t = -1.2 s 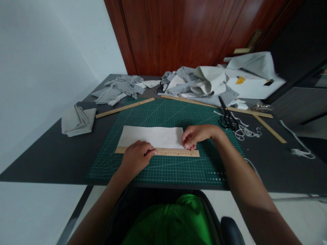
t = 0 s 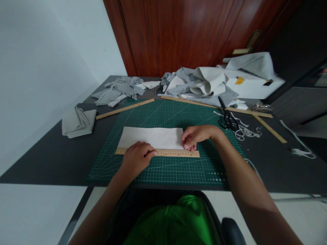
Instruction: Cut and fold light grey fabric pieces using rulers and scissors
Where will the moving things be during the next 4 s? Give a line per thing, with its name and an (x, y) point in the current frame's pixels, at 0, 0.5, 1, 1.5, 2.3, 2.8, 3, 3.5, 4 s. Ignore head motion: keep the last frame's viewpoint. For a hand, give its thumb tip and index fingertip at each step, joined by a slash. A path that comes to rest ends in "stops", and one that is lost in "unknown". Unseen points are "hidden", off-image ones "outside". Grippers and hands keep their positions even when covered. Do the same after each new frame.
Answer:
wooden ruler: (157, 152) (157, 152) (158, 155) (159, 158) (159, 160) (141, 149) (128, 139) (158, 143) (159, 146)
small pale tailor's chalk: (185, 146) (186, 118) hidden hidden hidden hidden hidden hidden hidden
left hand: (153, 152)/(153, 154) (153, 152)/(153, 155) (155, 154)/(152, 157) (157, 157)/(155, 156) (158, 162)/(154, 160) (129, 151)/(132, 155) (121, 141)/(122, 149) (158, 136)/(154, 146) (158, 141)/(161, 134)
right hand: (186, 151)/(186, 149) (183, 119)/(185, 116) (170, 133)/(170, 131) (171, 143)/(170, 143) (171, 141)/(170, 143) unknown

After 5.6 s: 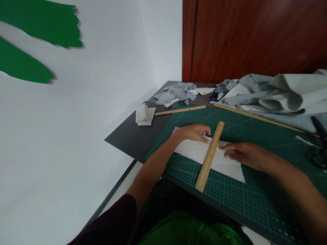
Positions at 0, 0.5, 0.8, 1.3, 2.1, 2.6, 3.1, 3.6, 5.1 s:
wooden ruler: (212, 152) (212, 152) (212, 152) (212, 152) (212, 150) (216, 154) (225, 157) (230, 157) (230, 157)
left hand: (209, 143)/(210, 138) (193, 139)/(193, 135) (199, 136)/(200, 131) (203, 149)/(206, 141) (204, 151)/(206, 140) (203, 149)/(205, 140) (203, 149)/(205, 139) (203, 150)/(206, 140) (231, 172)/(235, 150)
right hand: (226, 155)/(220, 150) (227, 155)/(221, 151) (227, 155)/(220, 150) (226, 155)/(218, 149) (208, 153)/(207, 140) (207, 167)/(212, 150) (222, 155)/(224, 136) (225, 159)/(226, 137) (236, 155)/(244, 157)

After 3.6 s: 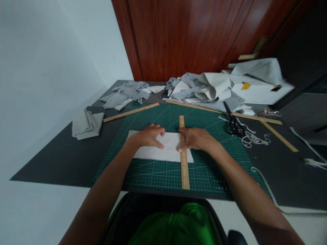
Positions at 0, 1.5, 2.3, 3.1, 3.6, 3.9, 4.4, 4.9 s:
left hand: (161, 149)/(162, 138) (184, 162)/(185, 141) (187, 161)/(186, 142) (186, 163)/(188, 141) (187, 162)/(187, 142) stops
right hand: (179, 151)/(178, 131) (187, 144)/(193, 144) (185, 147)/(193, 144) (186, 148)/(192, 143) (187, 144)/(193, 143) (191, 144)/(195, 143) (190, 145)/(194, 142) (183, 144)/(192, 142)

